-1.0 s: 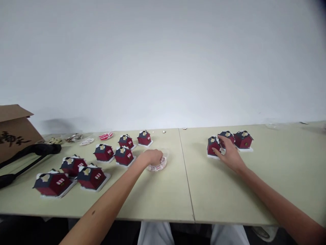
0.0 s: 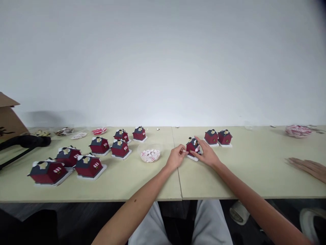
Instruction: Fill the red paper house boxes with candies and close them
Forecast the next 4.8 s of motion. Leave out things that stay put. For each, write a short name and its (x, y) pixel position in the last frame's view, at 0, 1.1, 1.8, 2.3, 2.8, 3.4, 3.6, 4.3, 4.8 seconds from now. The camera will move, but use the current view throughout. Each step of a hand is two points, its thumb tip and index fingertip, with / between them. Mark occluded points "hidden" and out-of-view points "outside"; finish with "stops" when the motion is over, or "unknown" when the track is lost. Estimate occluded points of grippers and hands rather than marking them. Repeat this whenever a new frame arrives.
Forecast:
red paper house box with dark roof: (193, 148) (192, 152) (193, 150) (193, 152) (193, 152) (153, 143) (132, 126) (133, 140) (134, 140)
red paper house box with dark roof: (211, 137) (211, 137) (211, 137) (211, 137) (211, 137) (211, 137) (211, 137) (209, 139) (201, 142)
small red and white striped candy: (184, 152) hidden (186, 155) (189, 155) (191, 153) (160, 146) hidden hidden hidden
left hand: (187, 152)/(186, 151) (189, 155)/(191, 156) (190, 154)/(190, 154) (190, 155)/(189, 155) (193, 156)/(189, 149) (162, 147)/(160, 127) (141, 126)/(135, 116) (141, 140)/(135, 132) (142, 138)/(136, 131)
right hand: (192, 151)/(194, 137) (190, 155)/(194, 139) (190, 155)/(194, 139) (190, 155)/(195, 138) (192, 157)/(198, 139) (173, 151)/(173, 132) (199, 132)/(202, 121) (207, 137)/(212, 131) (201, 141)/(204, 134)

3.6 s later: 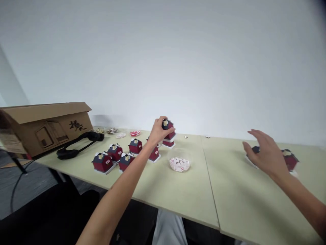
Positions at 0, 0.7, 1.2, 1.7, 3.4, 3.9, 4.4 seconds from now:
red paper house box with dark roof: (168, 131) (165, 144) stops
red paper house box with dark roof: (254, 154) (258, 155) (245, 158) (241, 157) (230, 156) (223, 157) (222, 160)
left hand: (176, 131)/(170, 121) (172, 145)/(166, 135) (173, 142)/(168, 134) (184, 160)/(186, 158) (222, 149)/(222, 154) (213, 149)/(214, 153) (208, 150)/(209, 152)
right hand: (245, 145)/(249, 132) (254, 153)/(263, 146) (245, 156)/(249, 147) (257, 166)/(250, 161) (237, 148)/(234, 149) (223, 156)/(225, 150) (237, 154)/(243, 141)

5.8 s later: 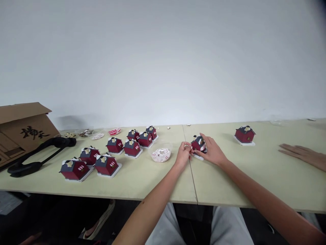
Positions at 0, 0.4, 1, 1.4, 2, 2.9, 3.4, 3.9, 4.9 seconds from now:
red paper house box with dark roof: (199, 146) (198, 146) (198, 146) (198, 145) (203, 148) (128, 170) (123, 161) (120, 158) (121, 158)
red paper house box with dark roof: (245, 135) (245, 135) (245, 135) (245, 135) (245, 135) (245, 135) (244, 134) (238, 141) (195, 149)
small red and white striped candy: (191, 150) (192, 148) (192, 149) (193, 148) hidden hidden hidden (126, 159) (127, 158)
left hand: (192, 146)/(191, 145) (194, 145)/(191, 147) (194, 145)/(191, 147) (196, 146)/(191, 147) (205, 150)/(197, 136) (132, 171)/(126, 158) (126, 160)/(122, 149) (127, 158)/(119, 148) (175, 149)/(176, 149)
right hand: (195, 150)/(200, 133) (195, 150)/(199, 133) (195, 150)/(199, 133) (195, 150)/(199, 133) (206, 148)/(204, 134) (199, 160)/(194, 149) (238, 131)/(253, 123) (234, 141)/(242, 133) (195, 154)/(198, 139)

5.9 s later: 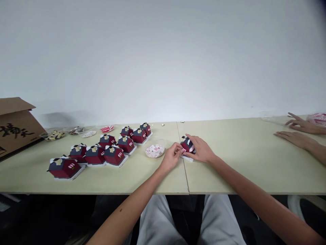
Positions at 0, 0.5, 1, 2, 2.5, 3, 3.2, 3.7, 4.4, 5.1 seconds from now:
red paper house box with dark roof: (188, 146) (187, 147) (188, 150) (100, 170) (89, 169) (89, 167) stops
clear plastic bowl of striped candies: (155, 150) (155, 150) (155, 150) (155, 150) (155, 150) (170, 147) (174, 147) (177, 149) (179, 147) (179, 142)
small red and white striped candy: (183, 150) (183, 150) (188, 153) (106, 170) (95, 169) (96, 166) stops
left hand: (185, 150)/(183, 150) (185, 149)/(180, 149) (186, 154)/(184, 142) (106, 171)/(94, 158) (94, 168)/(87, 157) (115, 170)/(114, 159) (157, 149)/(163, 145) (174, 149)/(179, 150) (177, 141)/(178, 142) (168, 136)/(165, 142)
right hand: (184, 154)/(186, 135) (184, 152)/(185, 135) (188, 154)/(187, 136) (187, 150)/(183, 140) (158, 156)/(159, 155) (174, 152)/(173, 151) (177, 152)/(174, 151) (180, 154)/(180, 152) (180, 154)/(180, 148) (184, 139)/(182, 142)

